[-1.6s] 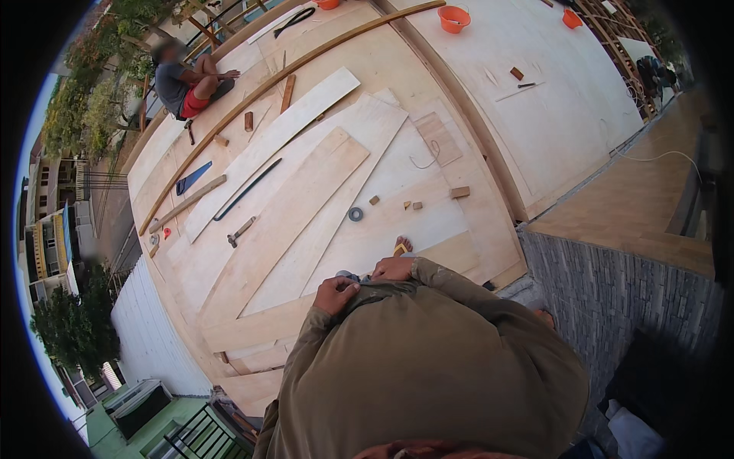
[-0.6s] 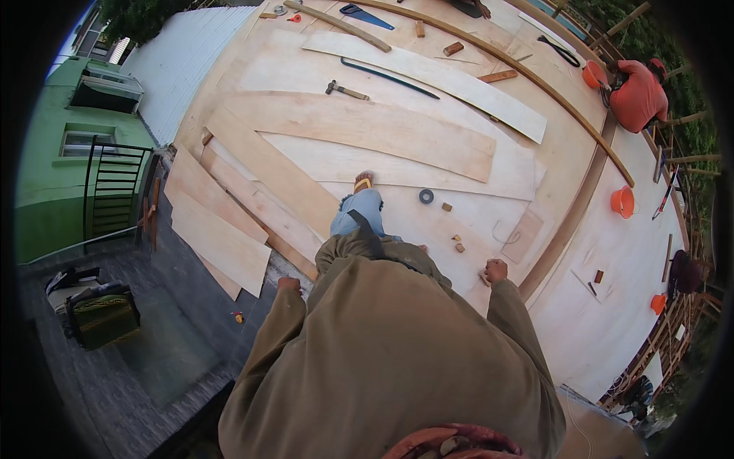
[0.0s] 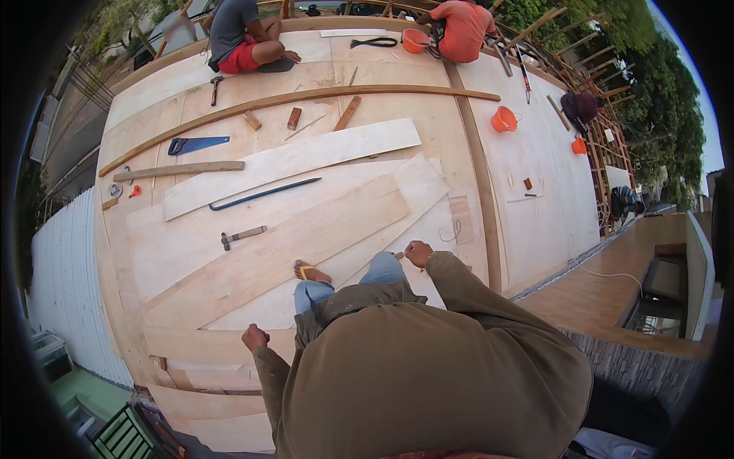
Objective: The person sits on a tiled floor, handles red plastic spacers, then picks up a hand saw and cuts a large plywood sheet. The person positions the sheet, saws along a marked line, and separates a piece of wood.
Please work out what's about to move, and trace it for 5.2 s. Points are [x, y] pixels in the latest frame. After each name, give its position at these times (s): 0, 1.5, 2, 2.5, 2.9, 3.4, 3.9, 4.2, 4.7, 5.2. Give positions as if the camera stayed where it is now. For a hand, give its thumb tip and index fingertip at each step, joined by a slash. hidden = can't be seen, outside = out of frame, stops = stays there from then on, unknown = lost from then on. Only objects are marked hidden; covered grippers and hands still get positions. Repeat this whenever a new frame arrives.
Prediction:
blue hand saw: [197, 145] [197, 145] [204, 144] [181, 165] [184, 195] [250, 357] [320, 394] [308, 408] [312, 412] [353, 435]
left hand: [252, 324]/[260, 333] [257, 128]/[254, 132] [241, 114]/[242, 119] [250, 117]/[249, 123] [242, 174]/[246, 177] [272, 288]/[283, 298] [303, 351]/[312, 344] [310, 377]/[319, 365] [321, 388]/[313, 376] [362, 433]/[353, 421]
right hand: [404, 252]/[408, 252] [228, 145]/[231, 142] [220, 146]/[221, 135] [195, 160]/[197, 164] [195, 184]/[198, 187] [243, 322]/[253, 321] [319, 382]/[304, 373] [294, 395]/[303, 386] [235, 365]/[245, 389] [282, 409]/[288, 417]

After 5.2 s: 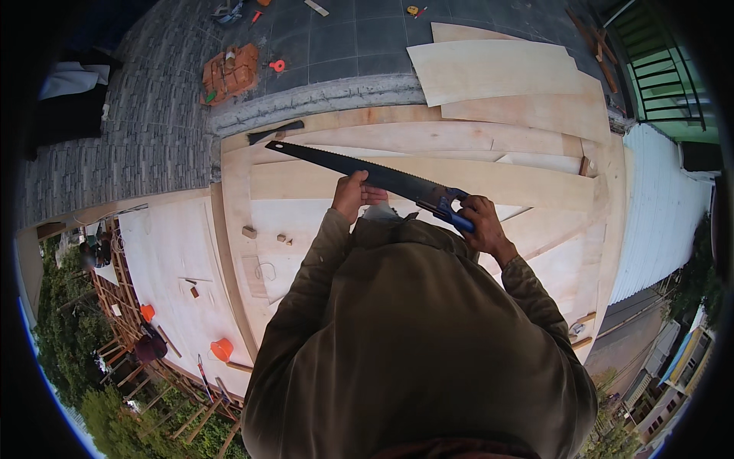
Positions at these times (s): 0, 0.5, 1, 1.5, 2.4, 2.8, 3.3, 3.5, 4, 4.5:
blue hand saw: [378, 179] [465, 150] [459, 152] [453, 39] outside [398, 18] [423, 87] [436, 85] [423, 77] [404, 109]
pinkish plywood sheet: [528, 110] [528, 110] [528, 110] [528, 110] [528, 110] [528, 110] [528, 110] [528, 110] [528, 110] [470, 42]
yellow tape measure: [412, 10] [412, 10] [412, 10] [412, 10] [412, 10] [412, 10] [418, 13] [415, 12] outside hidden
red and white pen: [422, 11] [422, 11] [422, 11] [422, 11] [422, 11] [422, 11] [422, 13] [419, 12] outside hidden
left hand: [365, 168]/[376, 182] [345, 152]/[337, 168] [338, 122]/[337, 125] [356, 39]/[355, 37] outside outside [410, 17]/[421, 17] [409, 15]/[418, 17] [398, 8]/[404, 3] [441, 36]/[447, 28]
right hand: [463, 228]/[460, 214] [466, 174]/[467, 181] [452, 166]/[452, 173] [405, 87]/[415, 95] outside/[298, 2] [329, 35]/[333, 40] [393, 110]/[399, 117] [404, 111]/[410, 116] [388, 101]/[390, 105] [365, 126]/[367, 127]

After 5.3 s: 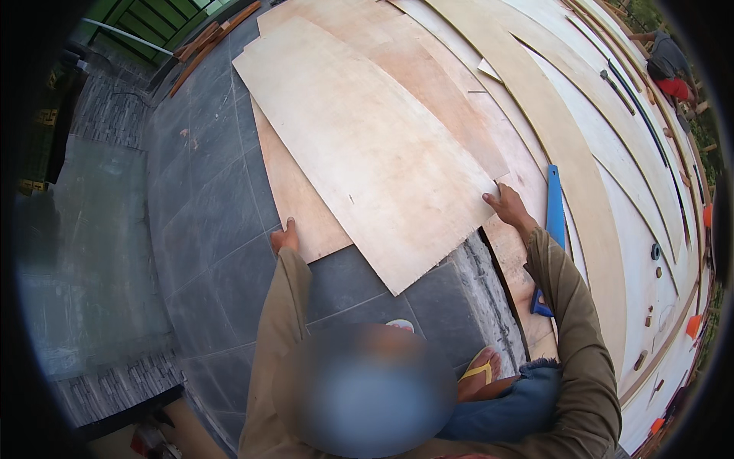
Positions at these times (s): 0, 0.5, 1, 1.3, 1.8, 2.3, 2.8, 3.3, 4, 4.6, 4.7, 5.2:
pale plywood sheet: [367, 149] [367, 149] [367, 149] [367, 149] [344, 183] [348, 201] [315, 226] [296, 224] [294, 220] [347, 198] [363, 198] [391, 193]
pinkish plywood sheet: [300, 195] [288, 198] [273, 226] [263, 237] [248, 234] [248, 246] [242, 296] [233, 288] [265, 198] stops
left hand: [291, 219]/[282, 233] [275, 218]/[279, 229] [218, 262]/[225, 268] [222, 268]/[231, 272] [204, 266]/[214, 268] [205, 278]/[214, 282] [212, 327]/[221, 330] [220, 317]/[222, 327] [254, 286]/[263, 294] [290, 251]/[303, 266] [301, 246]/[313, 261] [330, 237]/[333, 246]
right hand: [485, 195]/[495, 186] [482, 182]/[487, 191] [497, 188]/[499, 202] [473, 231]/[482, 243] [451, 225]/[452, 224] [461, 218]/[464, 218] [408, 205]/[417, 201] [390, 204]/[402, 197] [389, 204]/[398, 210] [459, 236]/[470, 248] [472, 241]/[481, 253] [496, 237]/[500, 248]

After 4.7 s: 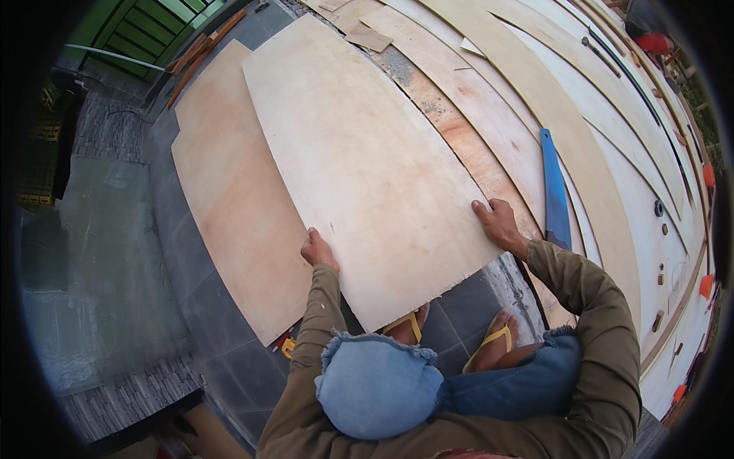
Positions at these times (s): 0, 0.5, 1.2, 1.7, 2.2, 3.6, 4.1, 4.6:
pale plywood sheet: [365, 172] [390, 166] [416, 149] [422, 175] [416, 173] [421, 180] [422, 187] [422, 187]
left hand: [309, 228]/[323, 242] [337, 216]/[341, 226] [379, 212]/[361, 214] [388, 253]/[373, 202] [393, 260]/[378, 209] [395, 248]/[377, 208] [397, 248]/[374, 208] [393, 256]/[371, 222]
right hand: [473, 202]/[485, 215] [497, 198]/[503, 210] [517, 192]/[524, 180] [515, 207]/[520, 185] [521, 202]/[530, 191] [544, 235]/[548, 243] [562, 268]/[569, 264] [555, 276]/[557, 263]

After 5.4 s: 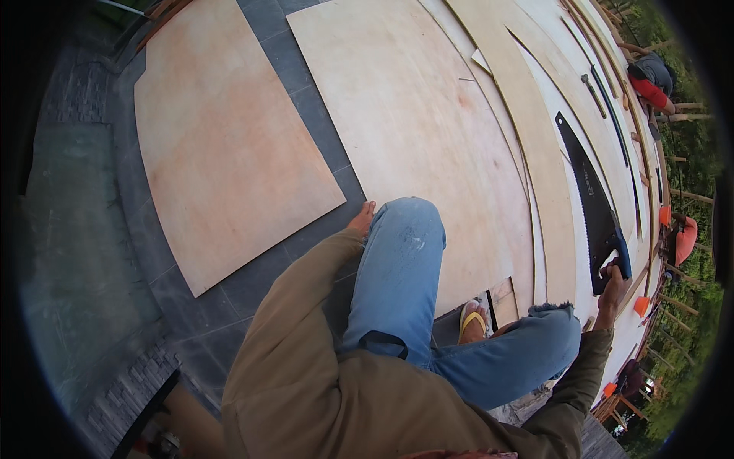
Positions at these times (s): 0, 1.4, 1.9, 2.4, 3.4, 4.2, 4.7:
blue hand saw: [594, 207] outside outside outside outside outside outside
pale plywood sheet: [396, 138] [379, 114] stops
left hand: [381, 232]/[374, 212] [320, 91]/[304, 84] [328, 66]/[307, 56] [329, 67]/[308, 55] [328, 69]/[307, 59] outside outside
right hand: [610, 267]/[612, 261] [439, 17]/[442, 18] [439, 16]/[442, 16] [436, 14]/[440, 13] [428, 8]/[431, 7] outside [431, 6]/[435, 5]

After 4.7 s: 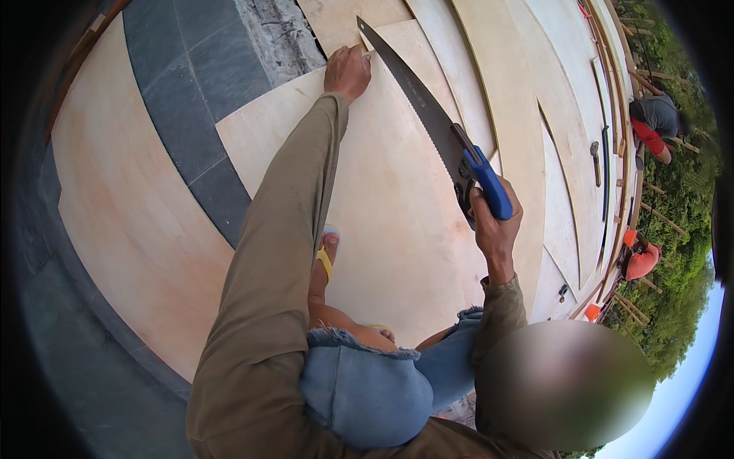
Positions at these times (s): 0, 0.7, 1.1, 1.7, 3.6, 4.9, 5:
blue hand saw: [437, 124] [437, 130] [429, 122] [448, 147] [446, 148] [432, 99] [428, 101]
pale plywood sheet: [384, 207] [369, 203] [370, 203] [374, 204] [372, 208] [370, 198] [369, 199]
left hand: [366, 58]/[359, 48] [371, 50]/[359, 60] [372, 50]/[362, 60] [372, 51]/[363, 61] stops
right hand: [474, 192]/[480, 177] [474, 212]/[484, 190] [471, 209]/[480, 187] [484, 206]/[489, 189] [482, 213]/[486, 185] [471, 166]/[475, 148] [471, 170]/[474, 152]

